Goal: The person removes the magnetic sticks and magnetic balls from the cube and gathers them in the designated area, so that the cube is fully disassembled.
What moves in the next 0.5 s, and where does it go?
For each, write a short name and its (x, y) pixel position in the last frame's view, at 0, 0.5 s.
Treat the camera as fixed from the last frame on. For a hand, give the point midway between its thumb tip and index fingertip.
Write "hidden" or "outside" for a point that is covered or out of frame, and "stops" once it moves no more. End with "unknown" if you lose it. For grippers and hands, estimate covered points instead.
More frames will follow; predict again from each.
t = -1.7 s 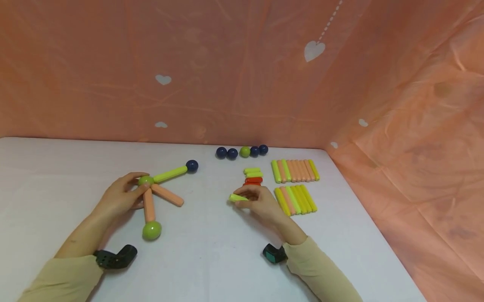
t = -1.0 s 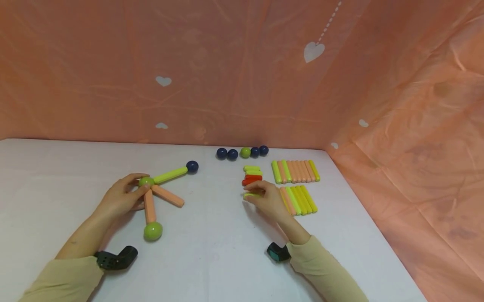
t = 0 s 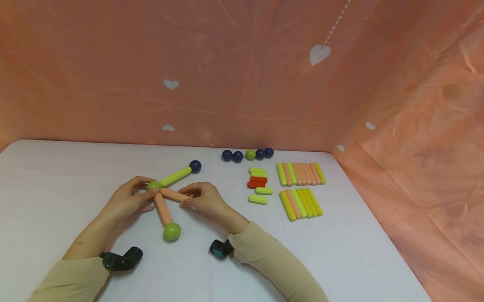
long peach magnetic stick: (176, 196) (194, 198)
right hand: (177, 198) (191, 199)

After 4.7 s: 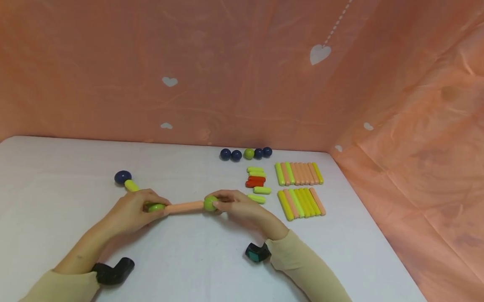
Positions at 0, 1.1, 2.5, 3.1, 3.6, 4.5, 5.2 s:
green magnetic ball: (211, 203) (217, 203) (227, 166) stops
long peach magnetic stick: (185, 207) (191, 206) (190, 206) (191, 207) (190, 206) (223, 206) (287, 189)
long lime magnetic stick: (134, 188) (139, 190) (140, 189) (139, 190) (140, 190) (139, 191) (142, 198)
left hand: (165, 210) (175, 211) (174, 210) (174, 210) (175, 210) (174, 212) (145, 191)
right hand: (206, 203) (208, 199) (222, 164) (222, 164) (206, 193) (229, 206) (290, 190)

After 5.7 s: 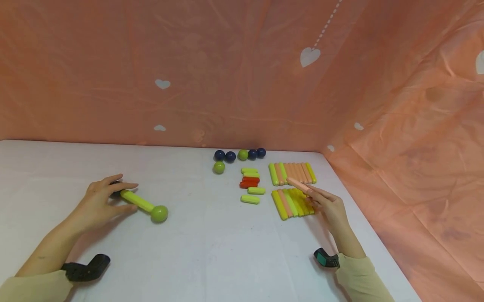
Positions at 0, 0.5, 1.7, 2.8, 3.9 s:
long peach magnetic stick: (302, 186) (317, 191) (315, 199) stops
green magnetic ball: (159, 214) (175, 203) (196, 201) (200, 206) (202, 208)
long lime magnetic stick: (138, 200) (148, 203) (171, 204) (175, 207) (176, 209)
dark blue magnetic ball: (116, 194) (116, 202) (140, 205) (145, 207) (146, 207)
left hand: (133, 198) (134, 203) (155, 207) (159, 210) (159, 210)
right hand: (304, 188) (318, 191) (275, 186) (204, 199) (195, 209)

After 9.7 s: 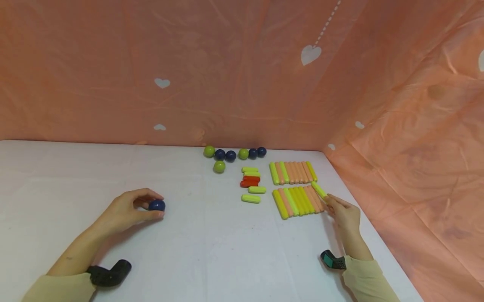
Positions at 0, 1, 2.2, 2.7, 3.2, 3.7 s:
dark blue magnetic ball: (157, 206) (183, 201) (186, 214) (185, 213) (188, 195) (189, 161)
left hand: (161, 208) (185, 203) (145, 203) (132, 206) stops
right hand: (321, 195) (281, 188) (195, 204) (180, 213) (183, 193) (185, 159)

